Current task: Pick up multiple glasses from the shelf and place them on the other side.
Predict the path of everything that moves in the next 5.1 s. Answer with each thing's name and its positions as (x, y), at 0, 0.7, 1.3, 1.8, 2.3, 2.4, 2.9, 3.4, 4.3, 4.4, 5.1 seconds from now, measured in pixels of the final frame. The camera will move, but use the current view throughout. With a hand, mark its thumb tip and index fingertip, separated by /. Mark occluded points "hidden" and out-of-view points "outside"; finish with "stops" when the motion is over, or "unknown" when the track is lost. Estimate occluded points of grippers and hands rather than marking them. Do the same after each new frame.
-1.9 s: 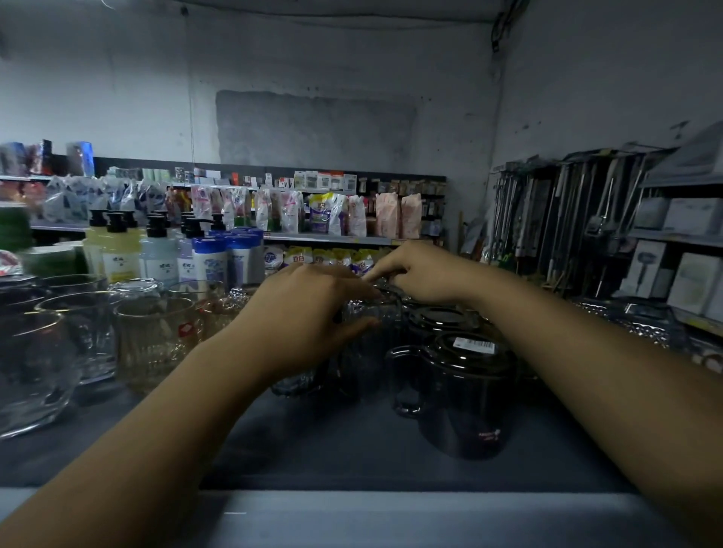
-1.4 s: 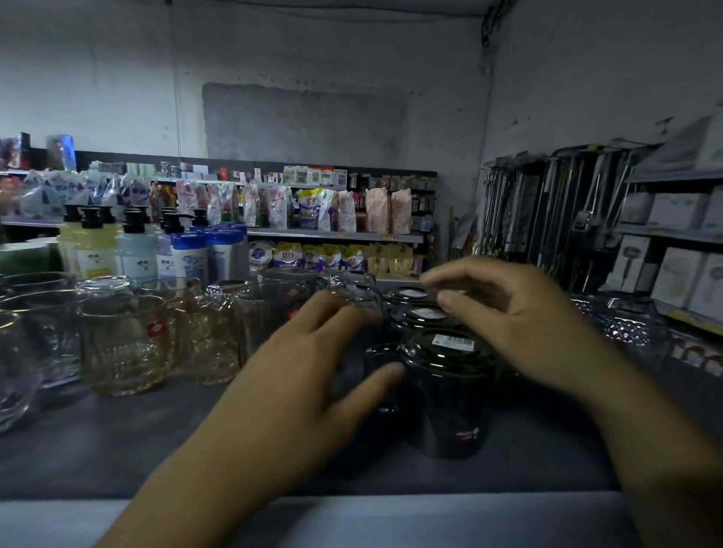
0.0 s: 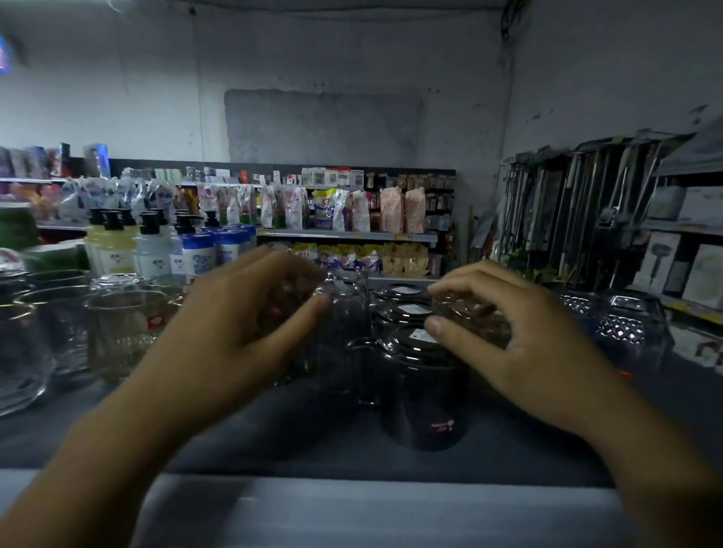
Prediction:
smoky gray glass mug: hidden (282, 277) (282, 286) (268, 238) (229, 188) (235, 190) (288, 244) (282, 290) (293, 280) stops
left hand: (332, 297)/(330, 283) (259, 221)/(272, 219) (255, 239)/(265, 231) (271, 242)/(253, 194) (205, 168)/(230, 186) (212, 168)/(242, 192) (249, 230)/(246, 245) (251, 260)/(256, 265) (275, 272)/(286, 268) (275, 272)/(286, 269) (266, 240)/(254, 268)
right hand: (429, 320)/(426, 298) (302, 279)/(274, 252) (303, 283)/(269, 267) (269, 222)/(257, 198) (238, 193)/(242, 203) (244, 186)/(244, 195) (263, 233)/(302, 233) (262, 285)/(300, 266) (324, 269)/(339, 277) (322, 268)/(339, 280) (291, 260)/(307, 245)

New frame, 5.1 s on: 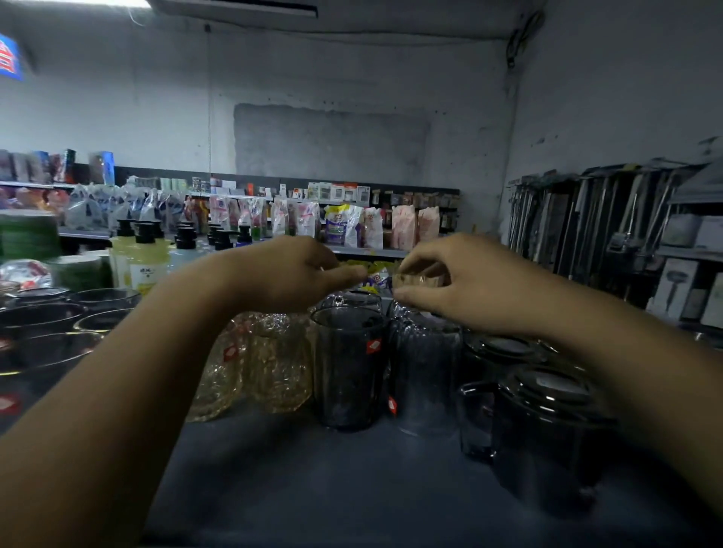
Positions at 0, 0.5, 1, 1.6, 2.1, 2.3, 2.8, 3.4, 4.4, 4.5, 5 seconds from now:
smoky gray glass mug: (348, 367) (346, 381) (308, 334) (357, 382) (349, 392) (351, 399) (361, 385) (357, 376) (297, 388) stops
amber textured glass mug: (279, 364) (279, 364) (279, 364) (279, 364) (279, 364) (279, 364) (279, 364) (279, 364) (284, 363) (284, 367) (269, 336)
left hand: (372, 269)/(339, 296) (385, 349)/(362, 296) (290, 321)/(265, 276) (344, 443)/(322, 412) (327, 428)/(320, 397) (317, 359)/(317, 343) (372, 306)/(363, 320) (371, 300)/(367, 311) (288, 353)/(288, 359) (286, 355)/(286, 365) (257, 343)/(252, 345)
right hand: (390, 290)/(397, 273) (378, 369)/(387, 345) (366, 361)/(373, 344) (325, 359)/(371, 303) (302, 374)/(360, 307) (394, 314)/(400, 297) (430, 306)/(412, 294) (428, 303)/(410, 298) (279, 403)/(280, 404) (285, 400)/(286, 403) (284, 384)/(298, 412)

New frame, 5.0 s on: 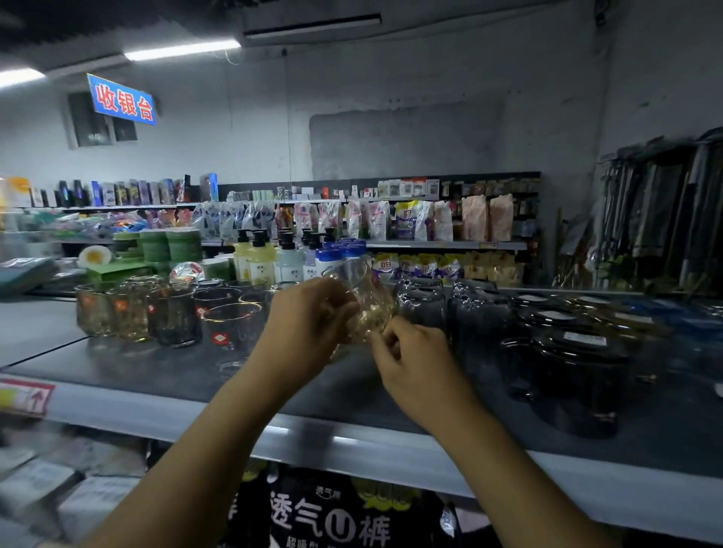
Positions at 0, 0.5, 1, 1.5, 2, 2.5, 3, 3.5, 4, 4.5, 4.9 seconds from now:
amber textured glass mug: (361, 301) (326, 318) (336, 305) (348, 325) (357, 327) stops
amber textured glass mug: hidden hidden (305, 290) (305, 290) (305, 290) (314, 291) (322, 292) (279, 244) (262, 228) (290, 252) (300, 286)
left hand: (354, 305)/(351, 306) (327, 347)/(329, 341) (309, 364)/(318, 344) (297, 363)/(312, 350) (303, 363)/(310, 351) (285, 304)/(291, 298) (298, 255)/(304, 245) (310, 259)/(306, 219) (278, 243)/(275, 216) (292, 280)/(298, 266) (293, 278)/(299, 281)
right hand: (372, 333)/(381, 350) (353, 295)/(359, 299) (321, 310)/(352, 265) (338, 326)/(345, 285) (357, 335)/(353, 295) (319, 279)/(323, 271) (309, 296)/(327, 289) (270, 235)/(301, 214) (295, 223)/(293, 234) (296, 244)/(329, 231) (309, 283)/(333, 279)

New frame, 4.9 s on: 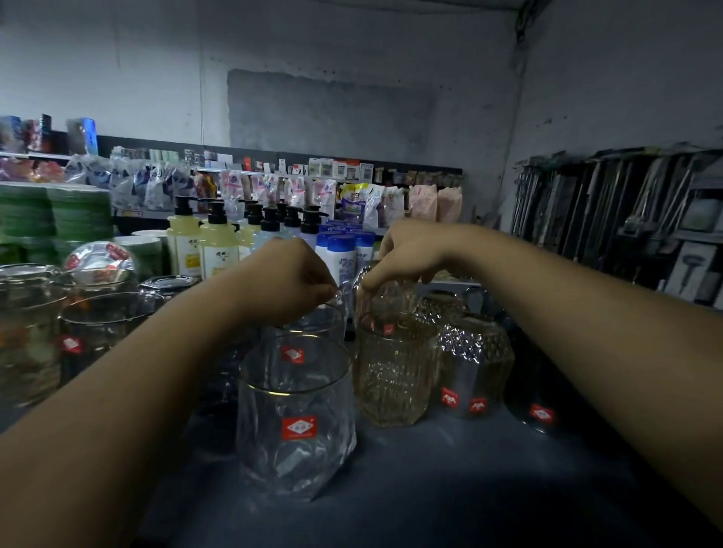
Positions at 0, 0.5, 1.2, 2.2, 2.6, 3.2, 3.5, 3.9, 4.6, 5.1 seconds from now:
amber textured glass mug: (386, 301) (385, 314) (432, 344) stops
amber ribbed glass mug: (394, 369) (394, 369) (394, 369) (404, 379) (399, 376) (460, 281) (459, 296) (413, 357) (403, 372) (387, 373)
left hand: (337, 281)/(338, 284) (335, 283)/(339, 286) (380, 278)/(379, 276) (444, 341)/(428, 334) (421, 360)/(412, 352) (439, 315)/(440, 279) (360, 407)/(338, 357) (329, 431)/(315, 384) (331, 359)/(323, 327) (401, 316)/(398, 302)
right hand: (358, 289)/(385, 282) (356, 313)/(378, 302) (405, 293)/(401, 273) (454, 344)/(454, 331) (437, 402)/(444, 416) (520, 269)/(446, 259) (465, 268)/(473, 218) (368, 334)/(411, 294) (385, 321)/(408, 300) (471, 311)/(447, 303)

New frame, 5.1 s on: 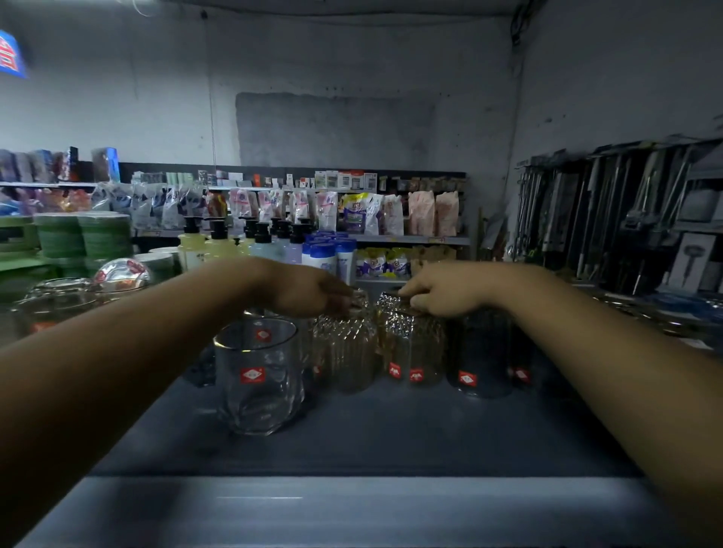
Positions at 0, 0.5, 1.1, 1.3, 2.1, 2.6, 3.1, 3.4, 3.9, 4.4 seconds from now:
smoky gray glass mug: (480, 353) (480, 353) (480, 353) (488, 344) (483, 345) (481, 337) stops
clear gold-rimmed glass: (259, 375) (259, 375) (259, 375) (259, 375) (259, 375) (259, 375) (259, 375) (252, 381) (159, 389) (65, 396)
left hand: (352, 305)/(357, 295) (357, 300)/(359, 299) (482, 269)/(476, 262) (487, 278)/(480, 275) (474, 281)/(477, 283) (479, 283)/(481, 278) (296, 361)/(294, 328) (254, 403)/(225, 321) (187, 411)/(157, 318) (114, 360)/(90, 320)
right hand: (412, 299)/(399, 295) (402, 299)/(402, 309) (541, 275)/(514, 265) (546, 290)/(527, 274) (535, 286)/(536, 299) (533, 282)/(521, 278) (354, 371)/(353, 337) (295, 363)/(294, 340) (279, 394)/(263, 348) (258, 354)/(249, 325)

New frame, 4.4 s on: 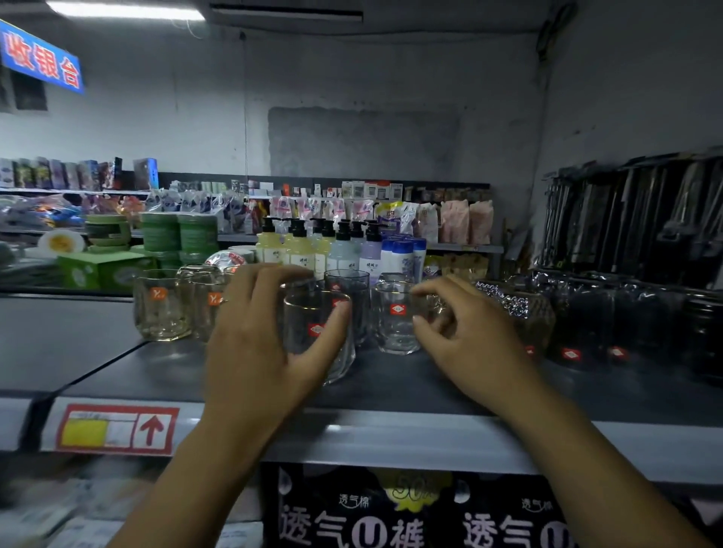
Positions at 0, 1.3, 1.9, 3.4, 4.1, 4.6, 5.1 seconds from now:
clear gold-rimmed glass: (317, 332) (315, 331) (315, 331) (315, 338) (398, 298) (419, 343) (412, 344)
clear gold-rimmed glass: (400, 316) (424, 296) (419, 293) (395, 318) (395, 311) stops
left hand: (341, 309)/(309, 281) (456, 286)/(399, 233) (287, 284)/(270, 275) (346, 336)/(307, 312) (397, 279)/(382, 327) (359, 322)/(363, 299) (408, 373)/(394, 343)
right hand: (413, 320)/(406, 295) (472, 306)/(468, 299) (411, 307)/(419, 246) (393, 314)/(393, 275) (398, 304)/(417, 259) (392, 337)/(404, 288) (420, 376)/(425, 329)

